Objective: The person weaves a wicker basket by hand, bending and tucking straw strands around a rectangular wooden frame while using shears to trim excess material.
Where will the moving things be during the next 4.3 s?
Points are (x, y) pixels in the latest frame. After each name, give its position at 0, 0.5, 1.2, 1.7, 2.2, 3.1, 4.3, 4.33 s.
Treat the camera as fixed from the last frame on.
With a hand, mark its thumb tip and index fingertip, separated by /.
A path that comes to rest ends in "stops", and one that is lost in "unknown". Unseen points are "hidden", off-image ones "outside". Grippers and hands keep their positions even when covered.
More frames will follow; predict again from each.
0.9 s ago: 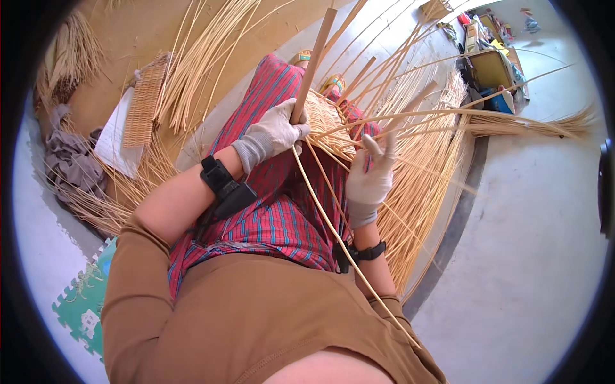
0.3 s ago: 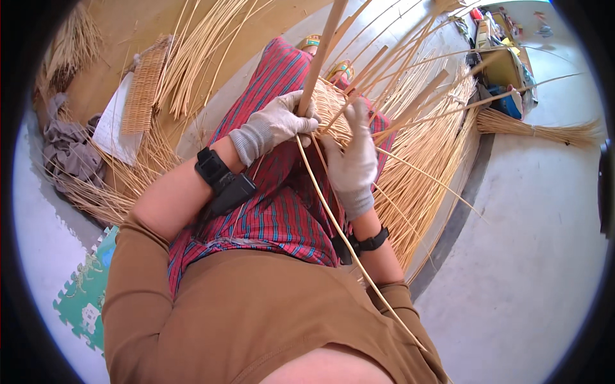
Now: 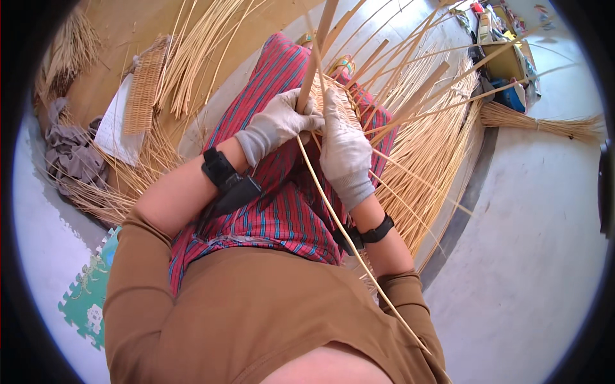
wicker basket with wooden frame: (336, 108) (340, 110) (334, 112) (330, 104) (323, 100) (332, 95) (323, 90) (326, 90)
left hand: (326, 120)/(313, 111) (337, 111)/(314, 110) (331, 107)/(303, 102) (329, 137)/(347, 122) (341, 145)/(351, 130) (339, 125)/(359, 113) (341, 129)/(353, 108) (344, 133)/(356, 105)
right hand: (328, 130)/(335, 90) (365, 140)/(371, 129) (387, 77)/(397, 61) (357, 45)/(349, 50) (382, 88)/(385, 73) (396, 64)/(456, 44) (363, 131)/(367, 124) (363, 133)/(368, 126)

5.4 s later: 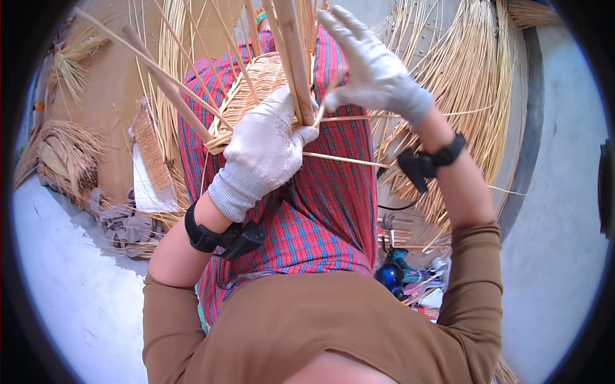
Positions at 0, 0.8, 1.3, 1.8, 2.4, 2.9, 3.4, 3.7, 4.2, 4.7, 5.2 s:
wicker basket with wooden frame: (261, 94) (247, 156) (287, 118) (280, 117) (276, 117) (270, 122) (283, 117) (282, 118) (274, 119) (305, 112) (274, 118)
left hand: (313, 131)/(315, 109) (211, 204)/(202, 193) (227, 143)/(222, 131) (230, 132)/(226, 127) (235, 133)/(228, 126) (238, 132)/(227, 125) (240, 135)/(230, 129) (245, 131)/(228, 129) (243, 124)/(229, 130) (245, 123)/(220, 118) (241, 125)/(217, 118)
right hand: (324, 101)/(324, 13) (310, 148)/(318, 110) (335, 143)/(333, 128) (225, 63)/(210, 12) (202, 136)/(183, 70) (257, 122)/(262, 110) (228, 109)/(243, 105) (226, 126)/(243, 117) (293, 106)/(316, 96) (246, 64)/(230, 23) (258, 111)/(262, 100)

